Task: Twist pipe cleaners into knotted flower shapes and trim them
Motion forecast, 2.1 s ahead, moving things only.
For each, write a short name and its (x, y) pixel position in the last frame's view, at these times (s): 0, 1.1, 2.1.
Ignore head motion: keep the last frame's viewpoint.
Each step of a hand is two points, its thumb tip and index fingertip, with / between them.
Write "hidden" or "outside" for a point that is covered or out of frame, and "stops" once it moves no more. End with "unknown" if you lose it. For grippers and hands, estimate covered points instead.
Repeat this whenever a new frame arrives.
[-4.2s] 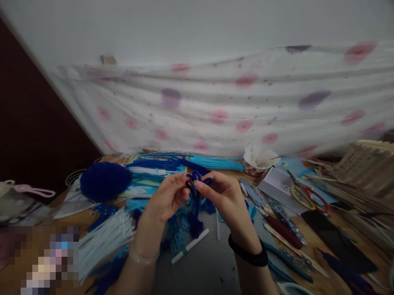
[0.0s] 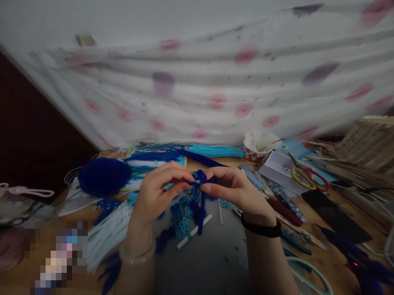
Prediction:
dark blue knotted pipe cleaner: (199, 179) (196, 173) (192, 170)
left hand: (192, 181)/(194, 183) (192, 165)/(189, 170) (194, 171)/(192, 172)
right hand: (197, 188)/(202, 189) (192, 186)/(197, 189) (198, 178)/(195, 181)

